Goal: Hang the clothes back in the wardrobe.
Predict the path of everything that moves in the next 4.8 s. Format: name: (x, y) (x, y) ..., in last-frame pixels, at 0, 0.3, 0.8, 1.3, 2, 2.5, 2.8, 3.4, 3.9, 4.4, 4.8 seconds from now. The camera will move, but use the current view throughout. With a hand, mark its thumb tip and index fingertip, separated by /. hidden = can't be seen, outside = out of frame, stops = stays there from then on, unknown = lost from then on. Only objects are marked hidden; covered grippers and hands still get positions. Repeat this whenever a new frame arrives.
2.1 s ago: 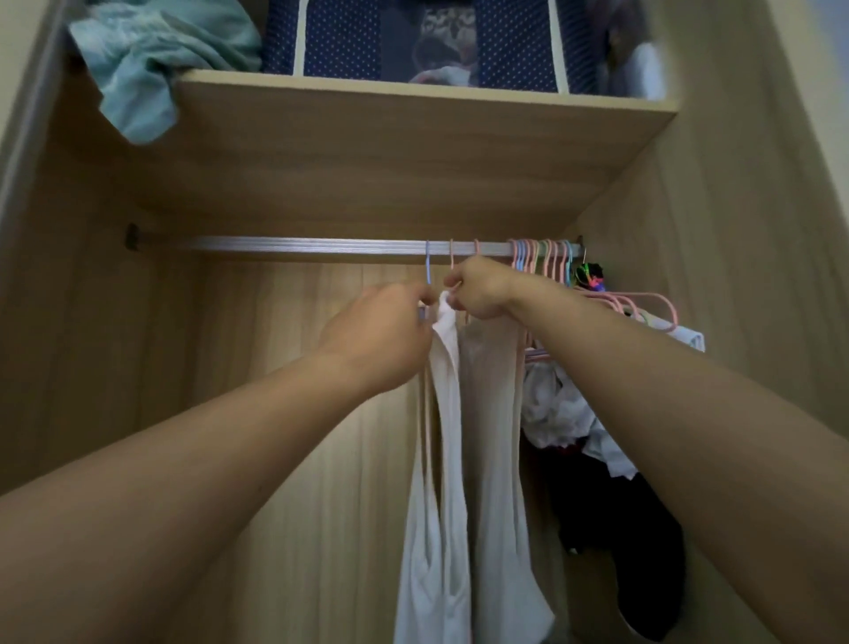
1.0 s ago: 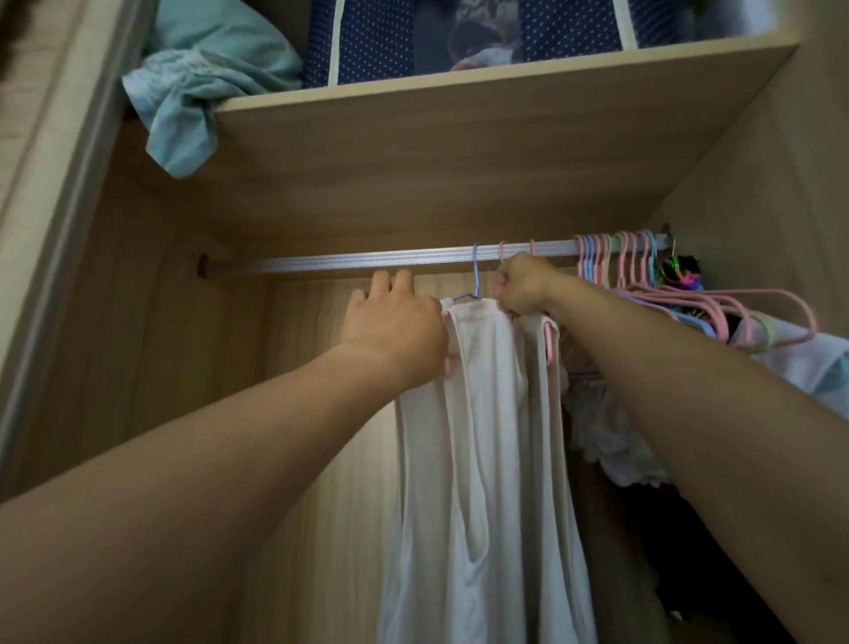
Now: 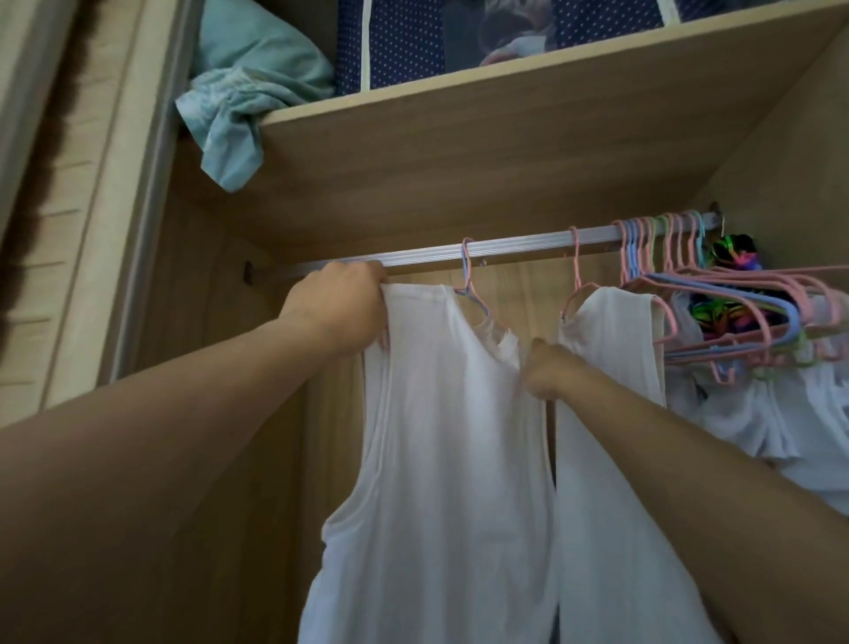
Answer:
white tank tops on hangers: (438, 471) (455, 504) (522, 586) (518, 524) outside hidden hidden hidden hidden hidden hidden
left hand: (372, 305)/(386, 291) (420, 305)/(413, 302) (439, 339)/(413, 309) (485, 397)/(472, 356) (449, 417)/(431, 391) unknown
right hand: (526, 379)/(530, 363) (524, 319)/(523, 300) (489, 320)/(486, 309) (560, 318)/(556, 298) (597, 293)/(579, 293) unknown

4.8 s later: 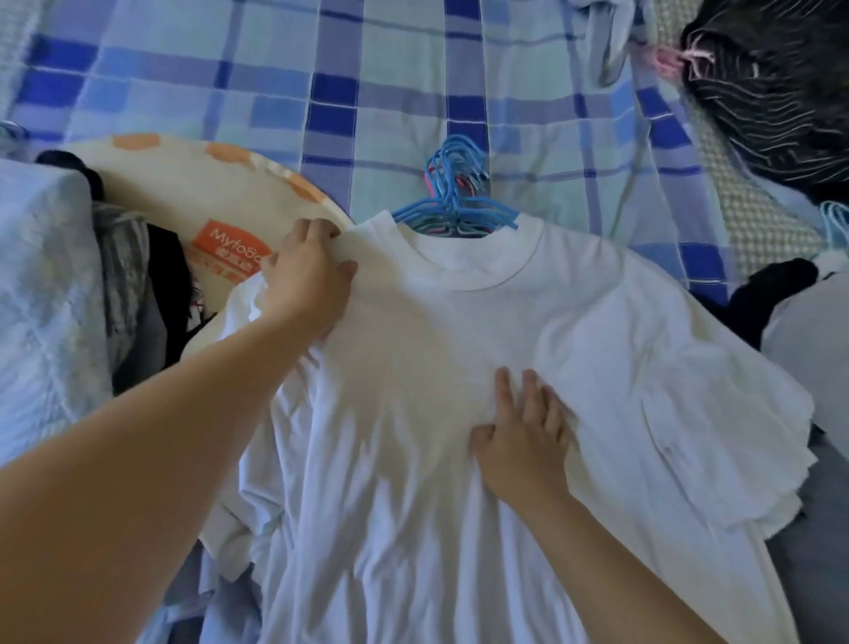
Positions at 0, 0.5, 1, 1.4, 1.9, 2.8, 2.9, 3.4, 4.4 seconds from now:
plain white T-shirt with small black tag: (464, 438) (479, 525) (458, 540) (454, 617) (434, 615) (423, 631) (428, 629) outside hidden
white T-shirt with dark lettering: hidden (424, 274) (453, 290) (444, 426) (439, 431) hidden hidden hidden hidden
white T-shirt with plain back: hidden hidden hidden (483, 305) (440, 310) (448, 439) (455, 438) hidden hidden
white T-shirt with cartoon print: hidden hidden hidden hidden hidden (461, 298) (464, 295) (451, 424) hidden
left hand: (345, 257)/(332, 236) (438, 504)/(447, 466) (350, 225)/(358, 214) (448, 492)/(485, 458) (354, 245)/(353, 229) (350, 253)/(350, 234) (344, 250)/(345, 233) (454, 468)/(502, 422) unknown
right hand: (482, 426)/(506, 371) (574, 405)/(557, 427) (557, 445)/(546, 421) (595, 365)/(585, 334) (607, 400)/(589, 412) (577, 415)/(582, 439) (576, 422)/(580, 442) (622, 387)/(586, 361) unknown

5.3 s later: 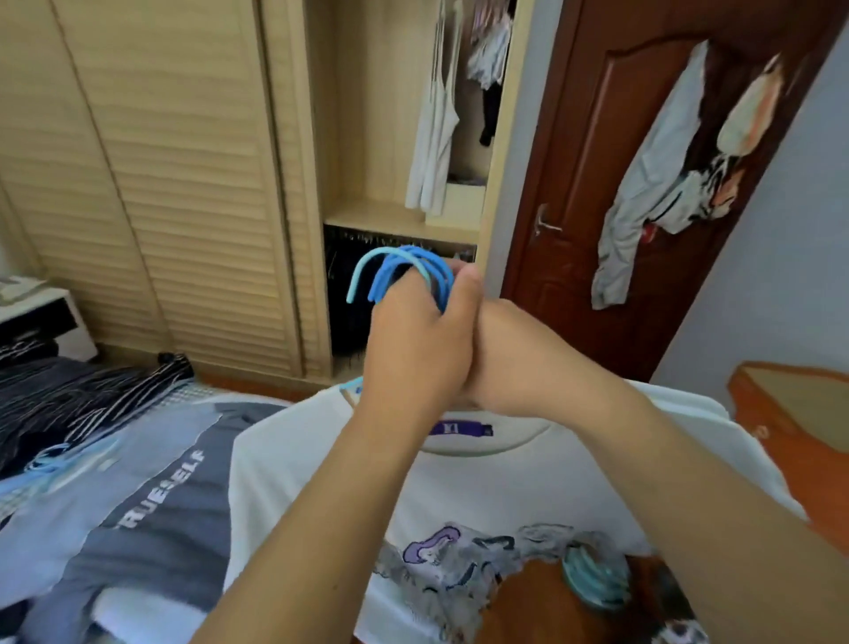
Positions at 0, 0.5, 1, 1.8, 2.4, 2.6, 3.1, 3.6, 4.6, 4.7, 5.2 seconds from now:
plain white T-shirt with small black tag: hidden hidden hidden hidden hidden hidden hidden (364, 79) (365, 49) (365, 50) (365, 60)
white T-shirt with cartoon print: (491, 518) (463, 320) (446, 256) (410, 205) (349, 105) (344, 101) (341, 101) (358, 116) (334, 93) stops
left hand: (474, 270)/(476, 279) (509, 201)/(510, 231) (478, 209)/(485, 192) (426, 142)/(432, 148) (364, 15)/(365, 23) (351, 8)/(352, 20) (342, 19)/(344, 30) (338, 26)/(339, 40) (327, 31)/(318, 33) stops
right hand: (419, 373)/(414, 351) (471, 274)/(470, 262) (455, 250)/(448, 247) (410, 175)/(416, 177) (347, 43)/(345, 36) (338, 41)/(335, 34) (334, 57)/(333, 66) (383, 62)/(388, 71) outside outside (401, 6)/(404, 4)

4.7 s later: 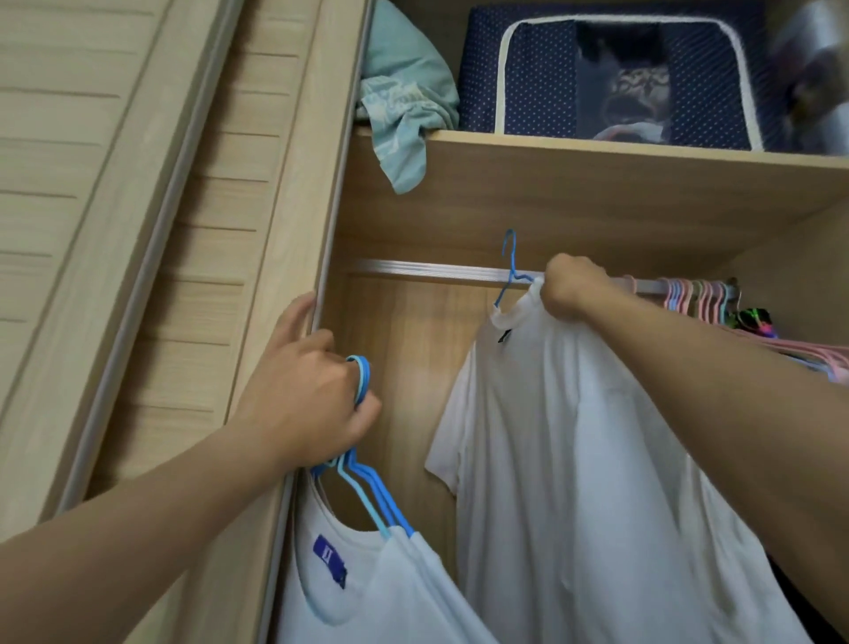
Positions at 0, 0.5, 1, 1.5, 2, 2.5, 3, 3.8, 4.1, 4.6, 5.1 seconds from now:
plain white T-shirt with small black tag: (570, 465) (532, 484) (660, 523) stops
white T-shirt with dark lettering: hidden hidden hidden hidden (489, 603) (505, 468) (550, 491) (729, 636) stops
white T-shirt with plain back: hidden hidden hidden hidden hidden hidden hidden hidden outside (496, 522) (534, 491)
white T-shirt with cartoon print: (371, 598) (359, 588) (368, 607) (366, 613) (354, 616) (328, 580) (337, 586) outside outside outside (433, 635)
left hand: (367, 384)/(328, 395) (359, 383)/(319, 398) (367, 377)/(325, 393) (368, 374)/(322, 388) (362, 370)/(324, 385) (353, 362)/(325, 384) (354, 363)/(324, 385) (378, 386)/(336, 393) (420, 434)/(420, 477) (434, 461)/(442, 471) (408, 432)/(409, 460)
right hand: (558, 288)/(558, 288) (570, 337)/(563, 334) (487, 363)/(494, 377) (364, 534)/(367, 537) (492, 481)/(496, 497) (526, 289)/(526, 286) (564, 328)/(556, 328) (352, 528)/(345, 534) (391, 470)/(390, 497) (486, 532)/(491, 544) (584, 355)/(585, 356)

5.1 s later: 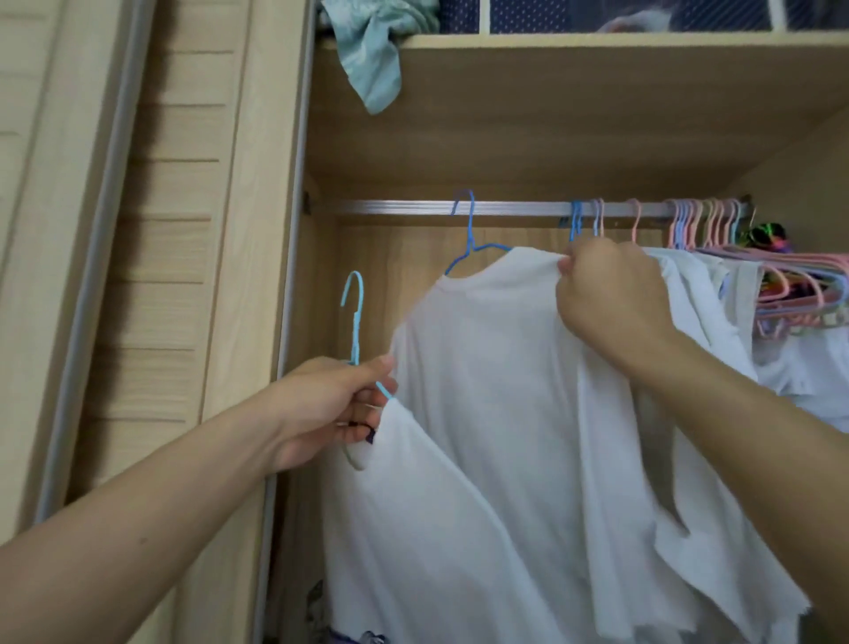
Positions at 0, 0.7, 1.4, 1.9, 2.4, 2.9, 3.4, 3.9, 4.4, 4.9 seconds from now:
white T-shirt with plain back: (524, 412) (581, 430) (626, 465) (626, 465) (626, 465) (626, 465) hidden hidden hidden hidden
white T-shirt with cartoon print: (424, 544) (408, 535) (444, 561) (470, 451) (482, 443) (562, 447) (589, 495) hidden hidden hidden
left hand: (394, 361)/(399, 390) (395, 365)/(397, 392) (393, 365)/(395, 393) (284, 354)/(300, 276) (286, 374)/(304, 343) (290, 369)/(299, 349) (268, 538)/(293, 478) unknown
right hand: (575, 272)/(576, 275) (619, 280)/(618, 271) (476, 425)/(474, 423) (526, 261)/(503, 249) (540, 259)/(538, 254) (576, 259)/(584, 245) (394, 555)/(393, 577) unknown

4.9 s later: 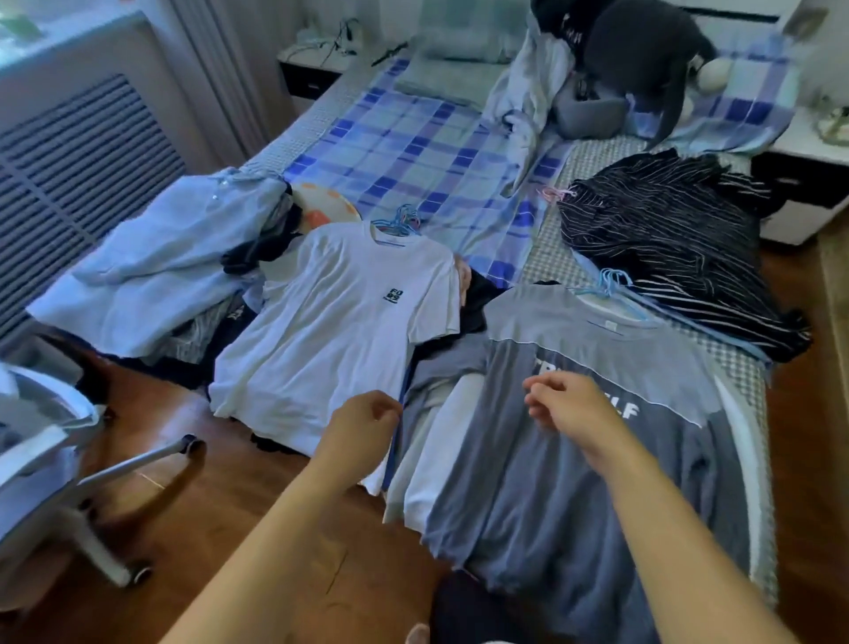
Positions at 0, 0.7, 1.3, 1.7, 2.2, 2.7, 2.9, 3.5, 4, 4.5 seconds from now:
white T-shirt with black chest logo: (345, 339) (345, 339) (358, 317) (358, 303) (348, 341) (352, 351) (352, 351) (314, 372) (301, 365) (310, 367)
light blue T-shirt: hidden hidden hidden hidden (348, 236) (365, 254) (362, 246) (333, 274) (325, 272) (323, 278)
pink T-shirt: (463, 276) (463, 276) (463, 276) (463, 276) (463, 276) (463, 276) (463, 276) (463, 276) (463, 276) (369, 269)
left hand: (390, 415)/(406, 418) (300, 313)/(310, 312) (335, 230)/(344, 222) (333, 219)/(337, 218) (328, 273)/(338, 278) (340, 223)/(347, 223) (338, 220)/(345, 217) (331, 308)/(330, 304) (321, 242)/(329, 236) (328, 224)/(331, 224)
right hand: (539, 392)/(523, 392) (400, 253)/(390, 253) (383, 300)/(400, 289) (380, 295)/(401, 288) (379, 308)/(369, 314) (380, 316)/(371, 318) (380, 316)/(372, 319) (358, 295)/(367, 290) (367, 289)/(357, 289) (368, 298)/(357, 294)

